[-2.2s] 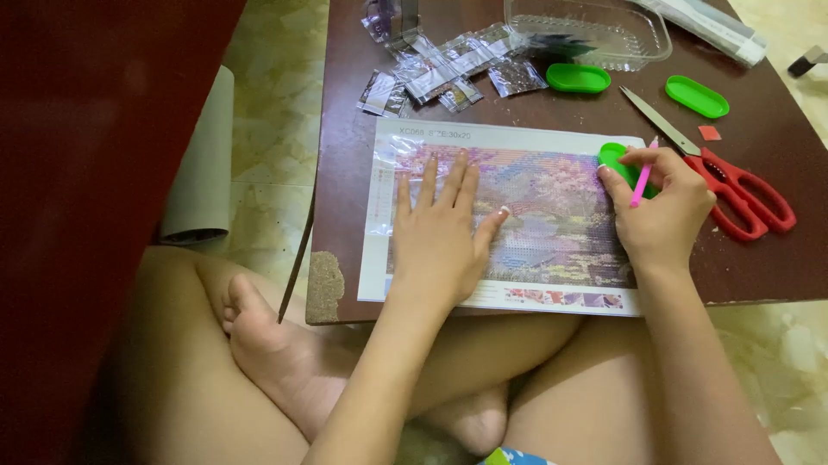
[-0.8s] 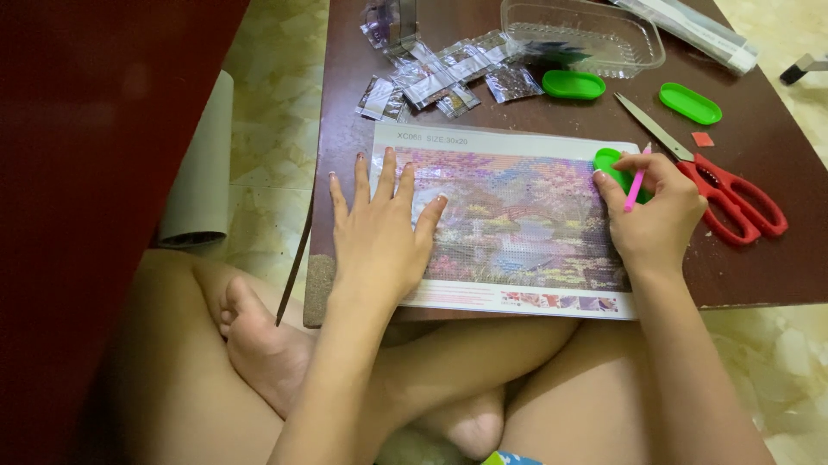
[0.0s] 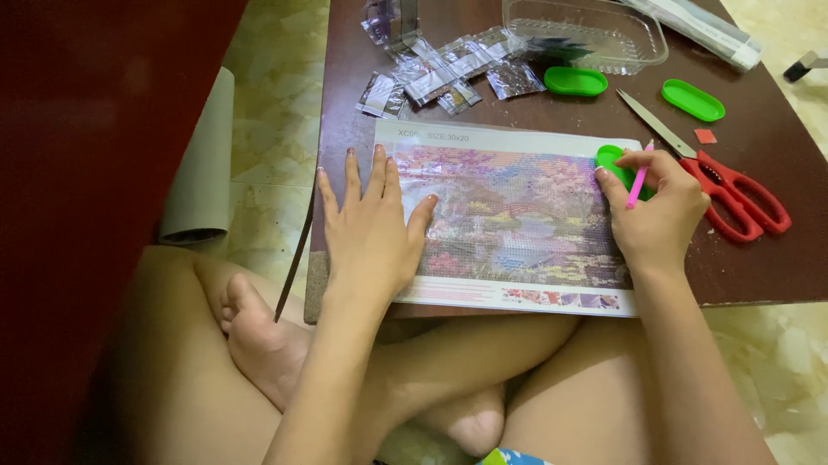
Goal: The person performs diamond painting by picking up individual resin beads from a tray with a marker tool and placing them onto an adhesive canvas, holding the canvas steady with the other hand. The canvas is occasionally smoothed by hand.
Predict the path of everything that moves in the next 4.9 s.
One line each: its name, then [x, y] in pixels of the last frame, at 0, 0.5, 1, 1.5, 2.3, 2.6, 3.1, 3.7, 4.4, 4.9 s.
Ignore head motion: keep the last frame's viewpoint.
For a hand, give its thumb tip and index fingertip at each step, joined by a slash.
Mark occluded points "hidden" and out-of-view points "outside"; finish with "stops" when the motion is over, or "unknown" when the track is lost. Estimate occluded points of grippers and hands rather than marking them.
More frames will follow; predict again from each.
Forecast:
left hand: [432, 198]/[384, 163] [437, 201]/[386, 164] [428, 191]/[371, 160] [481, 194]/[447, 151] [490, 193]/[449, 147] [503, 157]/[467, 119] [499, 162]/[466, 116] [483, 151]/[448, 112] [481, 167]/[453, 125] [495, 191]/[452, 143]

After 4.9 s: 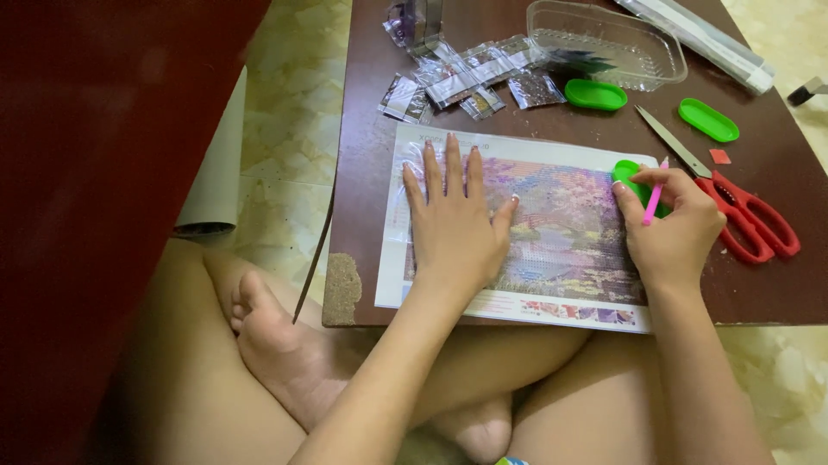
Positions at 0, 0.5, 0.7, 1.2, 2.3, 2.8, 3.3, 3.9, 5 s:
pink applicator pen: [656, 194] [657, 193] [658, 193] [656, 193] [656, 194] [657, 191] [656, 190] [654, 189] [563, 210]
left hand: [510, 200]/[469, 150] [511, 202]/[467, 150] [512, 202]/[443, 146] [510, 203]/[438, 147] [540, 214]/[497, 155] [534, 216]/[489, 151] [534, 221]/[481, 167] [553, 216]/[512, 158] [545, 230]/[516, 166]
right hand: [623, 191]/[639, 181] [623, 190]/[640, 179] [625, 190]/[641, 182] [623, 189]/[640, 180] [623, 190]/[640, 179] [624, 189]/[639, 181] [623, 189]/[638, 179] [621, 186]/[637, 177] [540, 194]/[522, 184]

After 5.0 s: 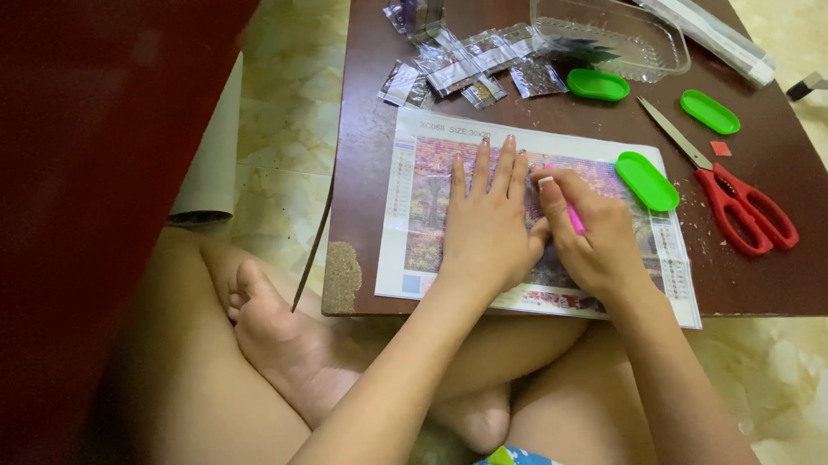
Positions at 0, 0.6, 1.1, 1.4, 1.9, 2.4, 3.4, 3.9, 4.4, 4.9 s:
pink applicator pen: [567, 204] [571, 201] [566, 203] [582, 196] [584, 196] [650, 182] [580, 211] stops
green bead tray: [647, 181] [647, 181] [647, 181] [647, 181] [647, 181] [676, 173] [685, 177] stops
left hand: [547, 224]/[519, 159] [549, 223]/[525, 158] [545, 225]/[529, 162] [552, 220]/[528, 163] [551, 220]/[528, 163] [557, 213]/[525, 158] [547, 222]/[525, 171] [545, 221]/[530, 173] [542, 221]/[529, 175] [547, 219]/[534, 168]
right hand: [544, 187]/[525, 177] [553, 183]/[534, 175] [545, 186]/[532, 178] [562, 181]/[547, 176] [566, 187]/[547, 172] [629, 169]/[625, 153] [558, 198]/[541, 176] [557, 196]/[539, 174] [555, 200]/[543, 175] [560, 196]/[544, 175]

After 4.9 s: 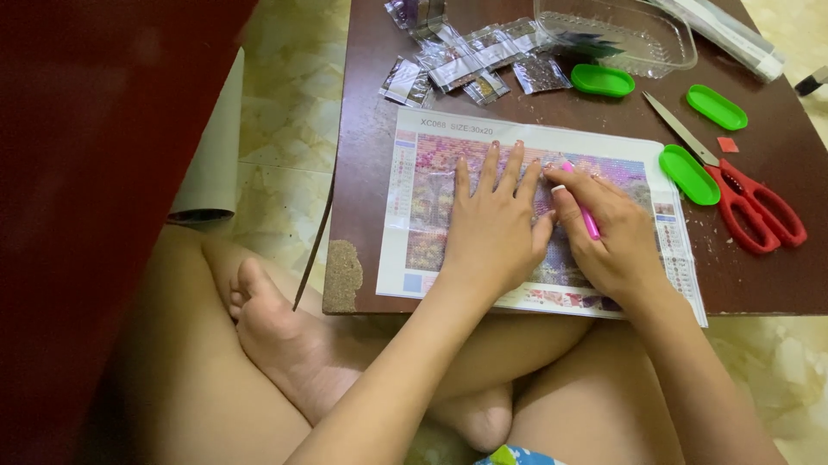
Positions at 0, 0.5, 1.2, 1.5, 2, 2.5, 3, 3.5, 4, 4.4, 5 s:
pink applicator pen: [581, 204] [606, 189] [602, 189] [602, 189] [558, 151] [581, 135] [647, 151] stops
left hand: [548, 217]/[535, 166] [552, 212]/[528, 158] [553, 211]/[540, 156] [552, 213]/[539, 158] [551, 215]/[528, 168] [552, 211]/[536, 157] [551, 213]/[536, 160] [553, 212]/[538, 159] [554, 211]/[538, 157] [553, 212]/[538, 157] [551, 204]/[518, 151]
right hand: [561, 194]/[545, 174] [588, 187]/[576, 163] [571, 200]/[570, 165] [572, 200]/[567, 171] [534, 166]/[527, 130] [553, 146]/[547, 109] [627, 157]/[634, 126] [558, 156]/[566, 108] [555, 153]/[564, 110] [560, 174]/[591, 132] [554, 174]/[589, 136]

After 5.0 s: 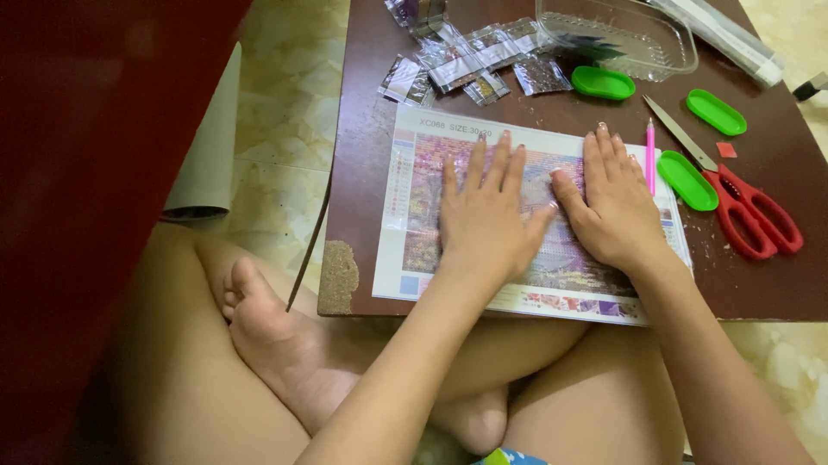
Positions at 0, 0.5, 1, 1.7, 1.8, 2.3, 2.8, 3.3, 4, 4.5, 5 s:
diamond painting canvas: [534, 214] [534, 214] [537, 217] [550, 217] [552, 217] [549, 216] [549, 216] [549, 216] [549, 216] [536, 217] [526, 229]
pink applicator pen: [651, 156] [651, 156] [651, 156] [656, 149] [647, 142] [625, 115] [588, 155] [558, 178] [634, 191] [581, 222] [568, 229]
left hand: [551, 207]/[519, 154] [528, 182]/[486, 136] [525, 189]/[478, 135] [487, 159]/[411, 118] [483, 158]/[415, 119] [518, 187]/[525, 159] [507, 178]/[513, 159] [540, 184]/[527, 177] [537, 177]/[518, 159] [477, 161]/[415, 132] [417, 140]/[411, 134]
right hand: [554, 178]/[590, 141] [556, 176]/[592, 139] [556, 181]/[600, 146] [652, 163]/[666, 175] [658, 162]/[672, 171] [625, 153]/[631, 136] [610, 151]/[606, 168] [585, 164]/[585, 152] [622, 153]/[566, 159] [558, 209]/[560, 187] [541, 222]/[545, 199]

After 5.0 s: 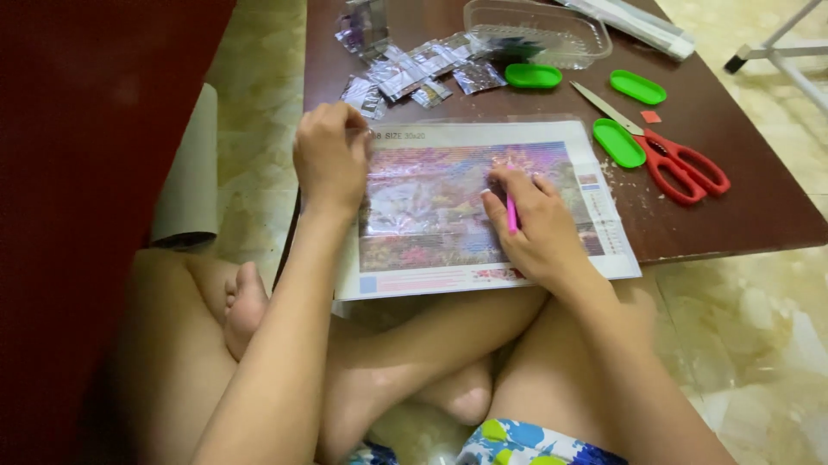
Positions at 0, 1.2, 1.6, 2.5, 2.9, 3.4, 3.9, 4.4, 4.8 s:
diamond painting canvas: [476, 207] [474, 205] [476, 194] [475, 192] stops
pink applicator pen: [511, 201] [494, 223] [500, 229] [504, 228] stops
left hand: [369, 140]/[361, 135] [371, 160]/[335, 139] [352, 132]/[350, 126] [338, 139]/[344, 130] [339, 140]/[345, 131] [336, 148]/[337, 130] [335, 149]/[332, 127] [339, 139]/[343, 130] [338, 142]/[340, 131]
right hand: [488, 198]/[491, 178] [460, 216]/[471, 212] [460, 212]/[470, 216] [465, 213]/[474, 218] [466, 212]/[475, 217] [468, 211]/[476, 217] [470, 210]/[476, 215] [468, 212]/[475, 216] [471, 217]/[474, 206]

